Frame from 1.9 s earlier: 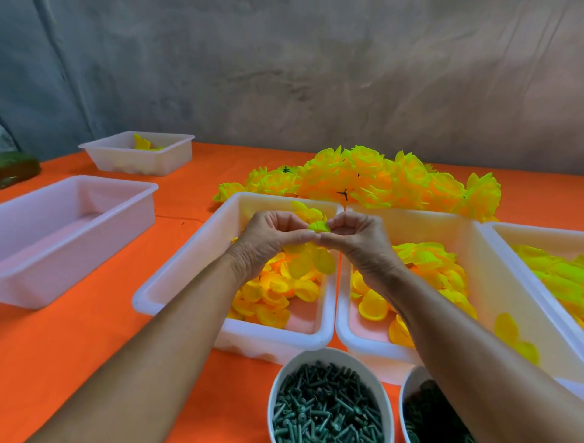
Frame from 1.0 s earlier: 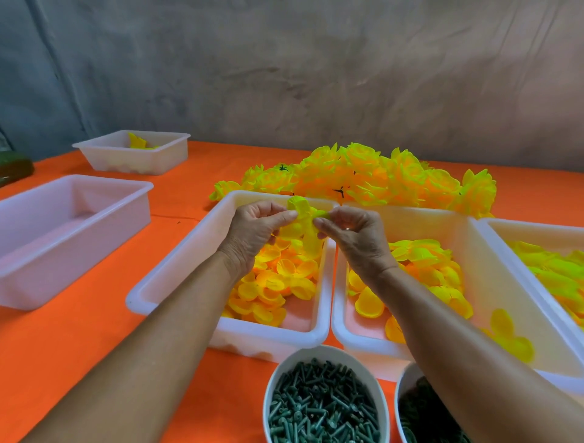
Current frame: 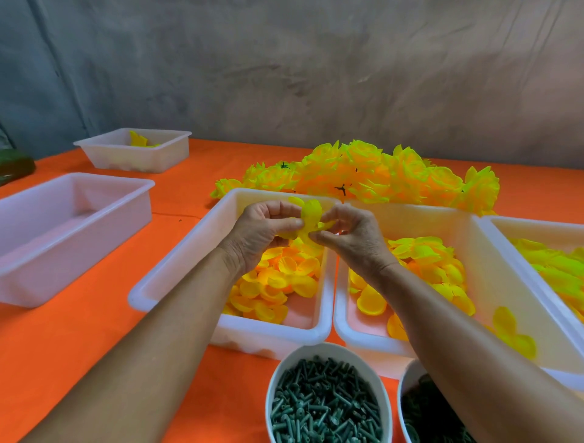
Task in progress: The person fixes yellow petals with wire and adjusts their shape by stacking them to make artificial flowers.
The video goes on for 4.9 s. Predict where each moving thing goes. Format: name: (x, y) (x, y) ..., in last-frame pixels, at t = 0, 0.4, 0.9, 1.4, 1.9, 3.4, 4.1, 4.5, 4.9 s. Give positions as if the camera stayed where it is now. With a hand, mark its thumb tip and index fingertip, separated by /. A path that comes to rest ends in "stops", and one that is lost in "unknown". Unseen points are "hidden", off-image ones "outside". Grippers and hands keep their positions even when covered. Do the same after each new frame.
small yellow fabric petal piece: (309, 222) (300, 225) (308, 217) (312, 211) (317, 205) (306, 215) stops
small orange-yellow fabric petal piece: hidden hidden hidden (260, 223) (240, 198) hidden hidden hidden hidden
left hand: (303, 222)/(303, 214) (296, 211)/(294, 217) (276, 267)/(246, 239) (277, 216)/(253, 215) (227, 201)/(226, 196) (284, 273)/(283, 269) (307, 237)/(300, 241) (380, 209)/(376, 212) (380, 225)/(373, 230)
right hand: (309, 236)/(317, 226) (310, 228)/(312, 232) (318, 222)/(318, 228) (322, 215)/(322, 221) (327, 207)/(326, 208) (357, 224)/(352, 224) (416, 256)/(417, 224) (405, 266)/(407, 240) (417, 259)/(411, 252)

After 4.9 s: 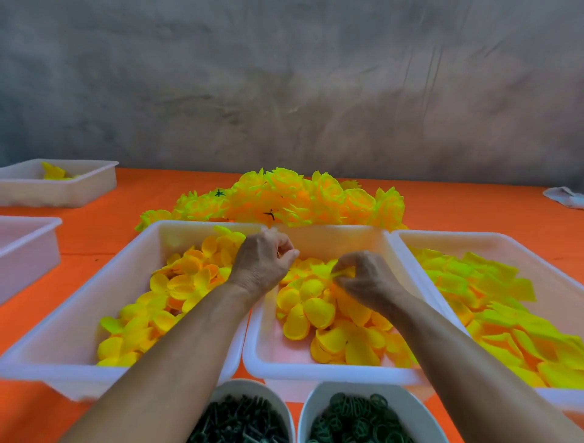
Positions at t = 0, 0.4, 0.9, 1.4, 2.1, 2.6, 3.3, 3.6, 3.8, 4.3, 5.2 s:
rounded yellow fabric petal piece: (343, 277) (343, 242) (321, 266) (312, 250) (327, 267) (320, 260) (328, 251) (321, 269) (327, 263) (331, 264) (313, 321)
rounded yellow fabric petal piece: (343, 277) (341, 241) (321, 264) (311, 249) (327, 267) (320, 260) (328, 252) (312, 259) (301, 240) (289, 232) (291, 244)
left hand: (298, 248)/(292, 253) (314, 250)/(300, 232) (314, 258)/(310, 251) (299, 242)/(304, 235) (320, 266)/(314, 258) (314, 259)/(322, 246) (314, 250)/(320, 251) (335, 255)/(318, 265) (307, 243)/(305, 240) (287, 225)/(285, 227) (301, 233)/(292, 234)
right hand: (335, 277)/(330, 270) (358, 241)/(352, 229) (325, 256)/(342, 258) (329, 248)/(325, 241) (321, 257)/(323, 251) (328, 247)/(334, 249) (329, 250)/(324, 250) (320, 257)/(319, 256) (328, 253)/(330, 248) (329, 250)/(343, 257) (313, 273)/(329, 281)

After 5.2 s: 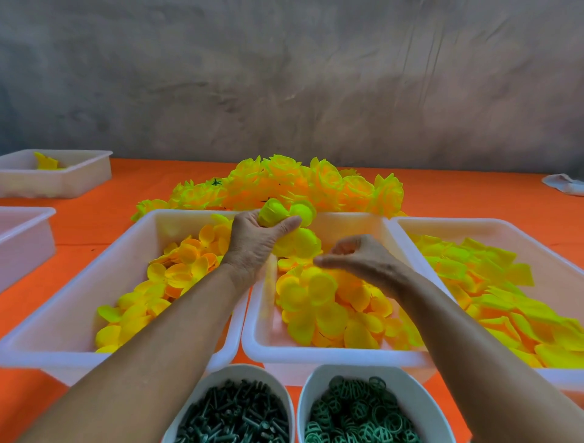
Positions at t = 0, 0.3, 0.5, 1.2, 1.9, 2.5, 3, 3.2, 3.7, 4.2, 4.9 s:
rounded yellow fabric petal piece: (289, 227) (320, 242) (317, 244) (317, 268) (330, 273) stops
pointed yellow fabric petal piece: hidden hidden hidden hidden hidden (443, 264) (453, 241) (460, 234) (450, 241) (449, 247) (438, 231)
pointed yellow fabric petal piece: hidden hidden hidden hidden hidden (443, 264) (454, 243) (461, 235) (452, 242) (451, 248) (440, 232)
left hand: (299, 220)/(290, 220) (321, 249)/(325, 237) (317, 252)/(327, 231) (321, 265)/(320, 258) (375, 265)/(365, 236) (430, 243)/(416, 246) (457, 269)/(436, 228) (441, 248)/(443, 236) (440, 231)/(454, 232) (447, 234)/(452, 233) (433, 225)/(432, 234)
right hand: (312, 260)/(328, 268) (330, 217)/(322, 241) (328, 246)/(327, 238) (347, 250)/(344, 242) (507, 237)/(511, 230) (451, 266)/(445, 260) (455, 243)/(461, 240) (457, 233)/(457, 235) (462, 228)/(454, 227) (455, 237)/(463, 245) (449, 240)/(456, 249)

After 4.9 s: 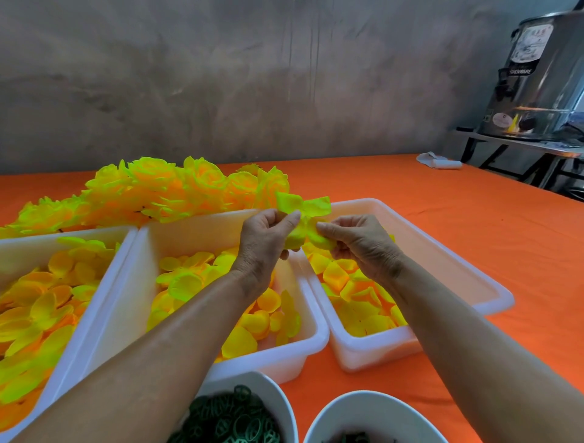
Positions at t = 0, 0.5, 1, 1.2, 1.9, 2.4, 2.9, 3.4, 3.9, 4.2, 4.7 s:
pointed yellow fabric petal piece: (304, 219) (306, 212) (315, 219) (327, 222) (329, 239) (307, 216) (309, 220) (299, 213) (287, 212) (302, 211) (295, 208)
pointed yellow fabric petal piece: (306, 220) (308, 213) (317, 220) (328, 223) (330, 240) (309, 217) (313, 220) (332, 206) (362, 200) (350, 200) (345, 206)
left hand: (298, 214)/(298, 223) (294, 219)/(285, 230) (312, 224)/(298, 228) (306, 211)/(285, 194) (321, 231)/(319, 221) (287, 214)/(284, 212) (302, 221)/(298, 212) (280, 213)/(281, 214) (271, 208)/(277, 212) (287, 213)/(291, 217) (280, 212)/(282, 215)
right hand: (315, 226)/(321, 234) (312, 229)/(310, 233) (318, 212)/(336, 233) (325, 209)/(338, 226) (315, 210)/(322, 239) (320, 216)/(319, 220) (324, 216)/(322, 219) (351, 202)/(352, 207) (378, 202)/(371, 204) (365, 194)/(365, 202) (349, 193)/(358, 217)

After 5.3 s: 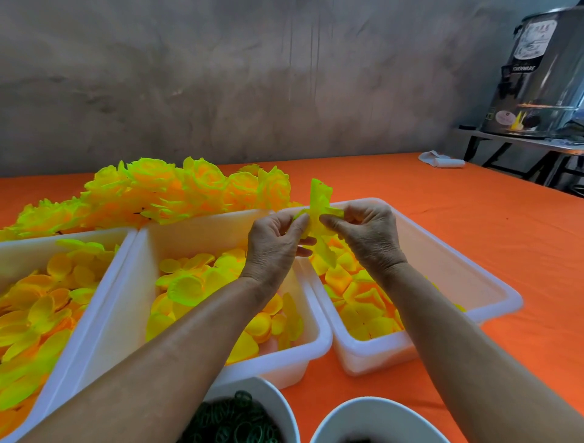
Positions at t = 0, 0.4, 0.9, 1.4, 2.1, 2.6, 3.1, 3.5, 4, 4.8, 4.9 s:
pointed yellow fabric petal piece: (318, 215) (318, 211) (326, 211) (311, 206) (334, 216) (371, 250) (371, 250) (371, 250) hidden hidden hidden
pointed orange-yellow fabric petal piece: hidden hidden hidden hidden hidden hidden hidden (397, 248) (375, 222) (374, 218) (369, 218)
left hand: (308, 215)/(316, 216) (325, 229)/(324, 223) (316, 221)/(319, 223) (323, 223)/(318, 217) (323, 228)/(326, 216) (345, 279)/(348, 278) (364, 285)/(370, 251) (364, 283)/(360, 276) (376, 288)/(358, 309) (361, 297)/(362, 284) (358, 276)/(355, 267)
right hand: (318, 215)/(327, 224) (315, 219)/(323, 232) (333, 230)/(327, 232) (311, 231)/(306, 222) (390, 297)/(376, 272) (402, 249)/(406, 255) (383, 273)/(379, 260) (416, 244)/(408, 240) (392, 220)/(389, 214) (383, 222)/(391, 215) (379, 227)/(390, 215)

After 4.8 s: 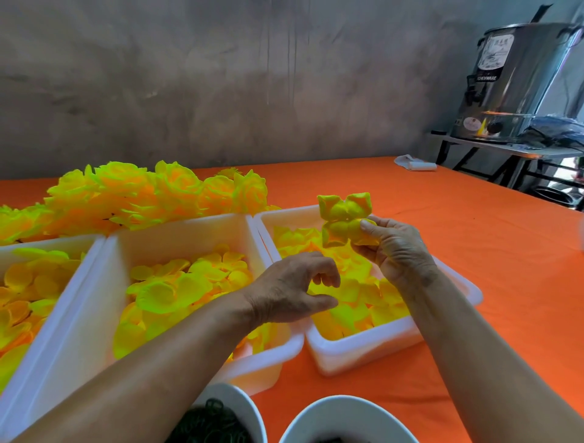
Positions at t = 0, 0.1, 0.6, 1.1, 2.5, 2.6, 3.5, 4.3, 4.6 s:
pointed orange-yellow fabric petal piece: (347, 220) (342, 220) (343, 255) hidden hidden hidden hidden hidden hidden
pointed yellow fabric petal piece: hidden hidden hidden hidden (346, 232) (351, 225) (306, 236) (299, 231) (299, 234)
left hand: (334, 298)/(335, 285) (331, 277)/(328, 269) (318, 263)/(314, 263) (316, 252)/(315, 258) (323, 266)/(323, 259) (324, 267)/(323, 265) (286, 229)/(288, 237) (284, 225)/(288, 231) (284, 227)/(286, 236)
right hand: (355, 224)/(362, 218) (352, 229)/(361, 217) (357, 255)/(359, 245) (328, 273)/(340, 257) (351, 222)/(354, 219) (357, 212)/(361, 210) (308, 211)/(295, 222) (309, 218)/(300, 222) (312, 221)/(309, 221)

